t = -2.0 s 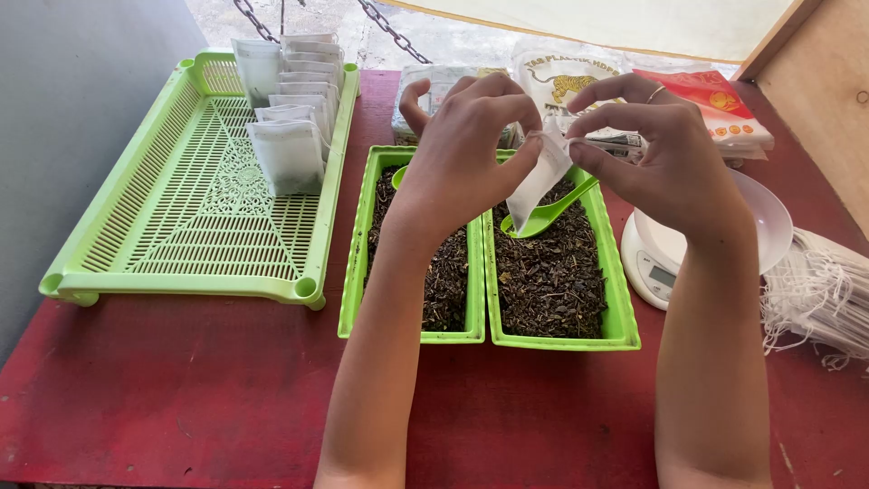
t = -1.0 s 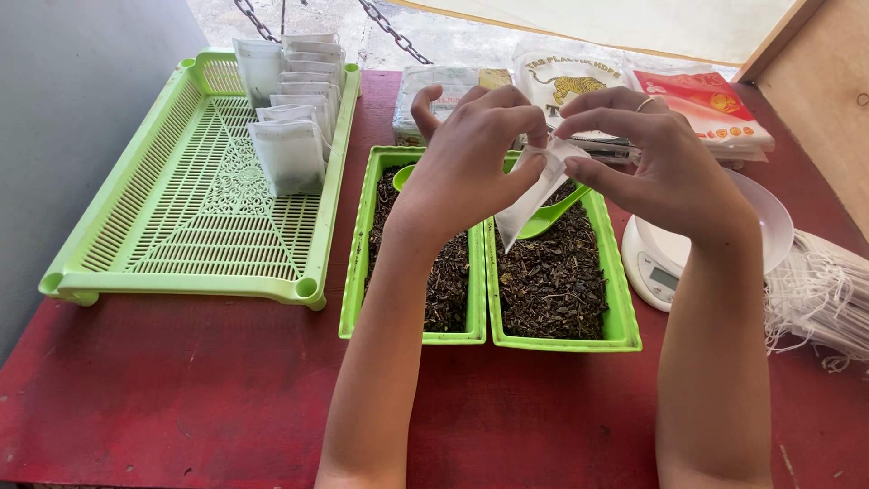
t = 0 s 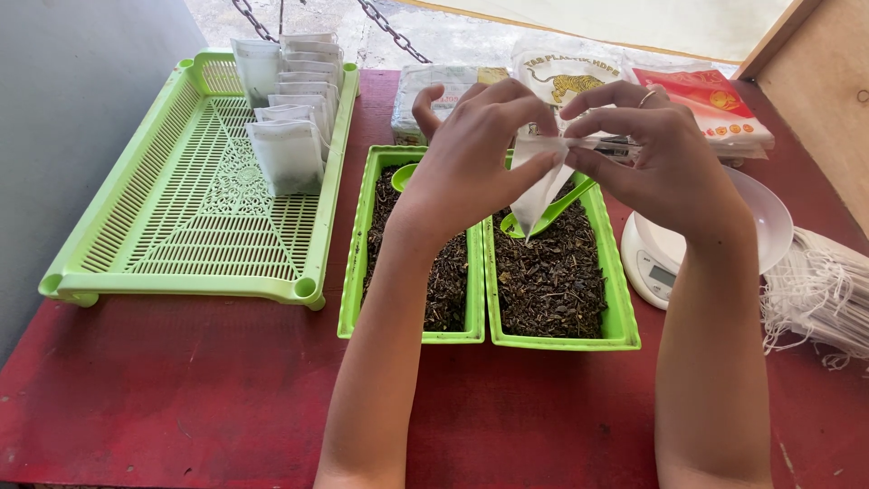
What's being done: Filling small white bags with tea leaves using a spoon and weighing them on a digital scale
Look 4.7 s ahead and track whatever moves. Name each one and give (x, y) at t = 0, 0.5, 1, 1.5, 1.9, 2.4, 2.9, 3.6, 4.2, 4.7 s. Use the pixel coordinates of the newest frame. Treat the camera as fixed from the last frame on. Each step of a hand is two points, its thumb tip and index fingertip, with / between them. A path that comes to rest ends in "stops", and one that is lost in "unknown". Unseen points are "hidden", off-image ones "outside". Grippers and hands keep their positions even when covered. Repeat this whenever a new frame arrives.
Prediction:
small white drawstring tea bag: (538, 185) (543, 162) (546, 161) (538, 153) (540, 158) (542, 161) (543, 163) stops
green plastic spoon: (557, 209) (557, 209) (557, 209) (557, 209) (557, 209) (548, 201) hidden hidden (532, 209) (546, 205)
left hand: (561, 150)/(553, 149) (557, 208)/(537, 168) (551, 224)/(505, 200) (511, 206)/(486, 194) (514, 207)/(485, 197) (513, 211)/(485, 197) (513, 211)/(483, 202) (506, 210)/(492, 191) (512, 214)/(485, 203) (511, 214)/(486, 202)
right hand: (565, 156)/(564, 147) (573, 141)/(582, 123) (577, 141)/(588, 121) (583, 176)/(579, 143) (582, 189)/(589, 178) (577, 181)/(599, 187) (580, 151)/(575, 149) (567, 180)/(578, 179) (589, 180)/(584, 188) (586, 154)/(576, 144)

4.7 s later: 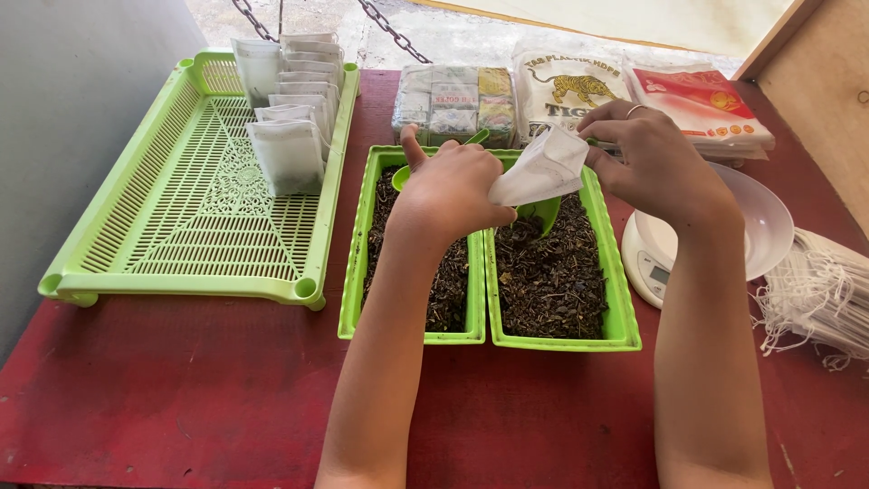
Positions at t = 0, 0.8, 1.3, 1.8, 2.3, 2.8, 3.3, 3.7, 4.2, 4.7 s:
small white drawstring tea bag: (545, 170) (524, 171) (507, 173) (530, 183) (529, 182) (528, 180) (522, 171) (521, 168) (520, 168) (530, 163)
green plastic spoon: (549, 206) (599, 149) (639, 124) (625, 119) (606, 119) (599, 119) (592, 106) (630, 74) (554, 195) (553, 211)
left hand: (513, 215)/(487, 203) (493, 221)/(469, 205) (461, 212)/(455, 195) (504, 232)/(478, 215) (510, 231)/(476, 218) (515, 230)/(476, 215) (513, 221)/(473, 217) (507, 219)/(468, 220) (505, 219)/(470, 212) (513, 214)/(471, 212)
right hand: (587, 155)/(577, 145) (654, 93)/(648, 117) (740, 59)/(723, 75) (713, 55)/(698, 77) (668, 70)/(660, 85) (661, 76)/(655, 93) (661, 88)/(649, 85) (725, 39)/(702, 51) (575, 154)/(579, 159) (577, 179)/(589, 183)

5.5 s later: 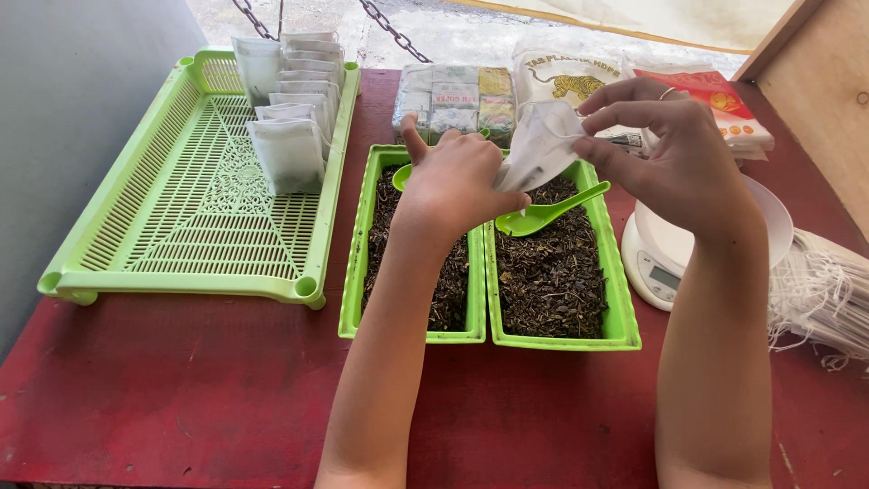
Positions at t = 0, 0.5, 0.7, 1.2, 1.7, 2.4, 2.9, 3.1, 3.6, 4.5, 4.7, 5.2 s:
small white drawstring tea bag: (540, 145) (552, 139) (556, 138) (565, 116) (577, 91) (574, 100) (579, 99) (571, 102) (579, 108) (575, 122) (572, 129) (573, 155)
left hand: (534, 201)/(488, 195) (542, 199)/(508, 169) (537, 190)/(512, 181) (543, 176)/(502, 177) (528, 161)/(514, 174) (541, 163)/(526, 174) (549, 164)/(541, 173) (558, 181)/(517, 174) (557, 182)/(529, 176) (563, 159)/(509, 165) (546, 141)/(533, 146) (549, 156)/(531, 164)
right hand: (578, 148)/(580, 138) (601, 116)/(607, 108) (603, 114)/(609, 105) (562, 183)/(555, 159) (582, 151)/(581, 134) (576, 150)/(572, 112) (574, 149)/(571, 131) (572, 150)/(564, 134) (574, 163)/(562, 143) (588, 137)/(588, 134) (587, 142)/(588, 145) (588, 140)/(592, 115)

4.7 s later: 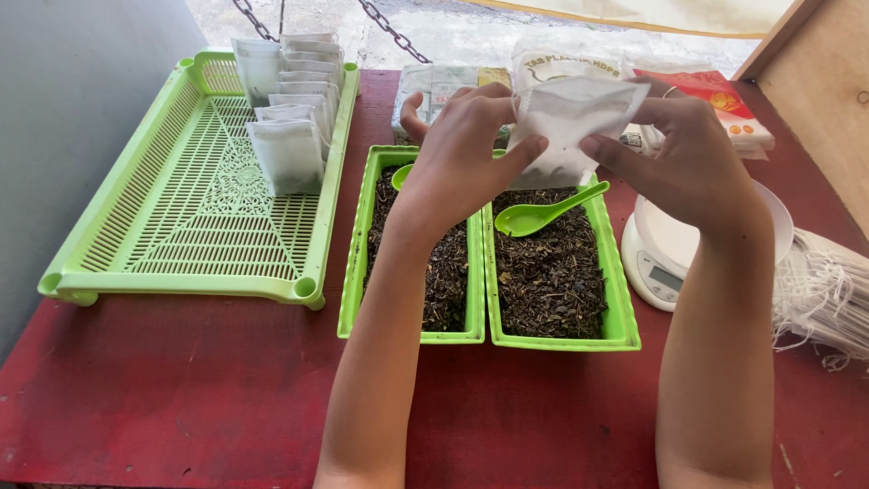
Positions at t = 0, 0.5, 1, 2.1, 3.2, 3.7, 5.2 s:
small white drawstring tea bag: (570, 129) (571, 154) (560, 176) (545, 186) (548, 187) (544, 181) (545, 172)
left hand: (544, 141)/(531, 146) (547, 155)/(529, 164) (559, 148)/(555, 145) (552, 147)/(552, 145) (558, 146)/(544, 155) (544, 143)/(535, 146) (584, 186)/(558, 135)
right hand: (585, 142)/(586, 145) (586, 139)/(590, 115) (566, 154)/(568, 139) (572, 155)/(567, 142) (568, 151)/(566, 140) (573, 164)/(569, 139) (578, 146)/(578, 131)

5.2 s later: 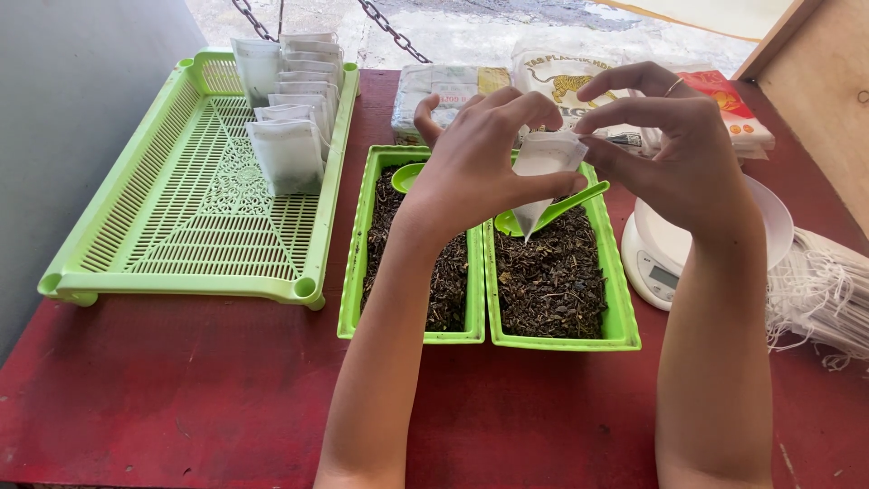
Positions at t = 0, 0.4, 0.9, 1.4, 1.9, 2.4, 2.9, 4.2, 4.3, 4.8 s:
small white drawstring tea bag: (545, 171) (555, 158) (556, 152) (556, 138) (556, 138) (551, 144) (547, 152) (498, 170) (496, 171) (522, 187)
green plastic spoon: (557, 209) (557, 209) (557, 209) (557, 209) (551, 210) (545, 189) (540, 201) (601, 151) (614, 144) (624, 119)
left hand: (583, 186)/(557, 135) (578, 209)/(538, 167) (555, 203)/(521, 191) (541, 194)/(507, 175) (542, 194)/(508, 176) (533, 200)/(502, 182) (522, 208)/(497, 189) (461, 213)/(454, 194) (446, 208)/(452, 196) (492, 231)/(473, 207)
right hand: (577, 146)/(577, 130) (584, 127)/(599, 111) (592, 131)/(599, 112) (582, 183)/(597, 165) (586, 193)/(598, 202) (585, 152)/(587, 153) (558, 191)/(614, 192) (657, 98)/(662, 105) (681, 88)/(677, 95) (715, 62)/(705, 69)

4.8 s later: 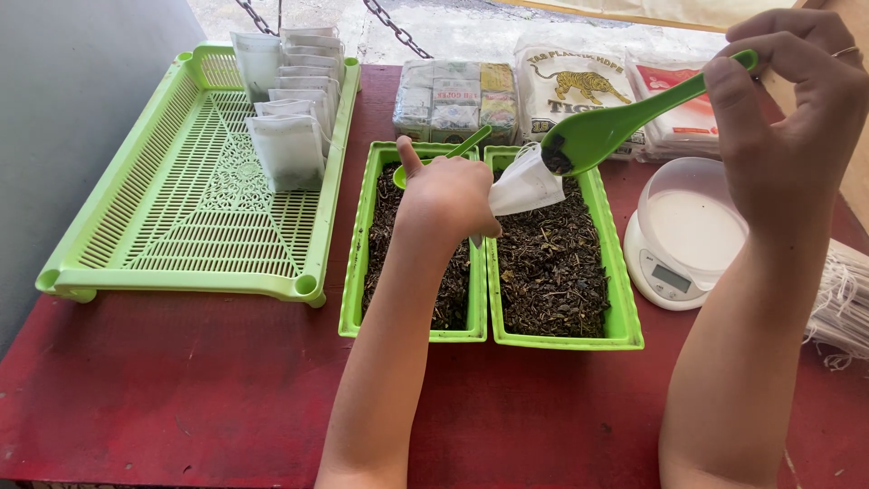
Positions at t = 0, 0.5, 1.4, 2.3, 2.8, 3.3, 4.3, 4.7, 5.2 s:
small white drawstring tea bag: (525, 185) (529, 182) (521, 171) (531, 155) (537, 150) (549, 137) (568, 80) (576, 75) (577, 79)
green plastic spoon: (633, 117) (619, 100) (558, 193) (559, 211) stops
left hand: (494, 229)/(475, 205) (511, 231)/(482, 217) (503, 211)/(473, 208) (517, 196)/(487, 186) (533, 206)/(495, 191) (531, 193)/(515, 179) (536, 157)/(505, 170) (521, 148)/(514, 165) (533, 157)/(523, 165)
right hand: (724, 59)/(713, 67) (700, 60)/(694, 62) (570, 153)/(579, 152) (559, 175)/(548, 162) (549, 160)/(544, 157) (573, 129)/(571, 124) (557, 162)/(552, 126) (562, 146)/(559, 129) (563, 150)/(562, 137)

